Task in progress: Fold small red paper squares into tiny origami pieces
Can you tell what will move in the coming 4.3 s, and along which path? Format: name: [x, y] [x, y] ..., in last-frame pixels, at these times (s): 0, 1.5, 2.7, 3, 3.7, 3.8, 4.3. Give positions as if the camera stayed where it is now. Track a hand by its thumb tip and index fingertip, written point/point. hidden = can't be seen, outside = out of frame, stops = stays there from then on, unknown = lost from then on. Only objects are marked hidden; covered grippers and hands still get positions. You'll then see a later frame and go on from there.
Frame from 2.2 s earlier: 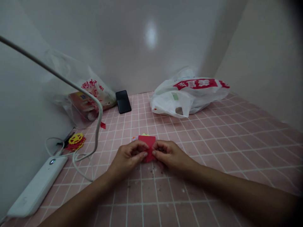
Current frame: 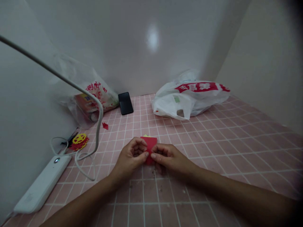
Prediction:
small folded red origami paper: [150, 156] [151, 150] stops
left hand: [150, 153]/[145, 147] [150, 148]/[148, 148] [146, 147]/[148, 155] [146, 151]/[151, 146] [149, 152]/[148, 152] stops
right hand: [150, 156]/[153, 161] [151, 149]/[157, 157] [151, 151]/[157, 158] [152, 149]/[156, 156] [153, 148]/[156, 157] [153, 148]/[155, 157] [152, 150]/[154, 159]

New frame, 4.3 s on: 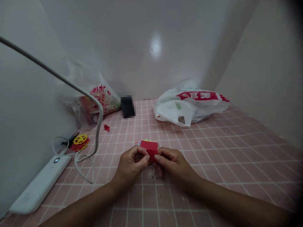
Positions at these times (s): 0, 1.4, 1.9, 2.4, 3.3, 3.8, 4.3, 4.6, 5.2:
left hand: [150, 156]/[147, 158] [151, 154]/[146, 145] [151, 156]/[147, 149] [150, 155]/[147, 150] [150, 156]/[148, 156] [150, 157]/[147, 157] [150, 157]/[146, 158] [151, 156]/[144, 155] [151, 153]/[145, 149]

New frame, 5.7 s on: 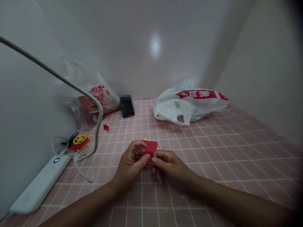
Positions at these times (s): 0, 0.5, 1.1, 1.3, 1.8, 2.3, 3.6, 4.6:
left hand: [150, 155]/[146, 148] [147, 155]/[152, 152] [150, 156]/[149, 157] [152, 158]/[148, 154] [150, 157]/[148, 154] [150, 156]/[148, 156] [149, 157]/[150, 160] [151, 154]/[148, 160]
right hand: [149, 158]/[154, 167] [153, 156]/[155, 163] [151, 158]/[153, 158] [152, 157]/[155, 158] [154, 156]/[155, 154] [154, 157]/[155, 155] [152, 158]/[153, 160] [155, 154]/[154, 157]

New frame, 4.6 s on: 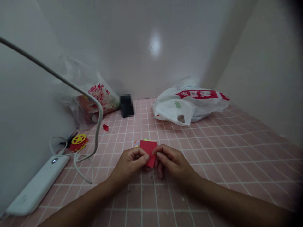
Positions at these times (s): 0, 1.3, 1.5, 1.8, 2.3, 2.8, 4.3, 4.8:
small folded red origami paper: [151, 160] [150, 153] [150, 154] [150, 153] [150, 154] [151, 153] [151, 157] [152, 160]
left hand: [152, 156]/[148, 161] [150, 157]/[147, 159] [150, 156]/[146, 158] [149, 155]/[145, 157] [149, 155]/[145, 157] [151, 155]/[146, 148] [151, 157]/[147, 149] [154, 159]/[148, 164]
right hand: [155, 155]/[154, 158] [155, 158]/[154, 162] [154, 160]/[154, 162] [152, 158]/[153, 158] [152, 158]/[156, 161] [153, 155]/[158, 159] [152, 161]/[157, 164] [151, 161]/[157, 165]

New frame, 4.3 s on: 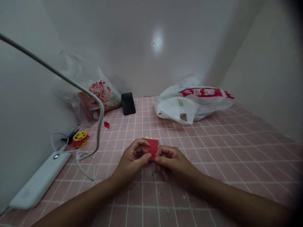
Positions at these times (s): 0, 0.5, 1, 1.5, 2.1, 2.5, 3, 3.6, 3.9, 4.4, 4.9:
left hand: [153, 155]/[149, 147] [156, 157]/[150, 162] [155, 155]/[151, 162] [156, 156]/[150, 160] [158, 160]/[154, 166] [157, 159]/[154, 165] [154, 153]/[153, 157] [153, 153]/[147, 150] [153, 154]/[147, 151] [150, 155]/[150, 158] [149, 158]/[149, 162]
right hand: [153, 159]/[159, 162] [153, 159]/[159, 163] [154, 152]/[157, 157] [154, 152]/[157, 156] [154, 154]/[160, 162] [154, 153]/[159, 160] [153, 154]/[157, 158] [153, 154]/[155, 158] [153, 156]/[156, 158] [152, 157]/[156, 160] [154, 159]/[157, 162]

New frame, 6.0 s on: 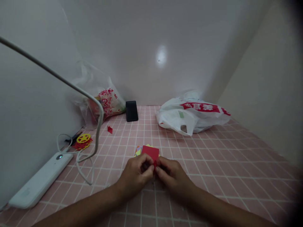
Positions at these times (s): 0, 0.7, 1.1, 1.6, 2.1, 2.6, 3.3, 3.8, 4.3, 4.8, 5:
left hand: [153, 167]/[153, 169] [152, 166]/[153, 167] [152, 165]/[153, 165] [152, 164]/[154, 165] [152, 164]/[154, 166] [151, 162]/[153, 163] [152, 163]/[155, 163] [153, 162]/[154, 163] [152, 161]/[151, 166] [155, 160]/[149, 164] [155, 160]/[151, 165]
right hand: [155, 169]/[158, 175] [156, 167]/[159, 174] [155, 167]/[156, 171] [159, 165]/[156, 164] [159, 164]/[156, 167] [158, 162]/[156, 164] [158, 164]/[155, 166] [160, 163]/[156, 166] [160, 160]/[158, 163] [159, 161]/[157, 163] [155, 165]/[156, 170]

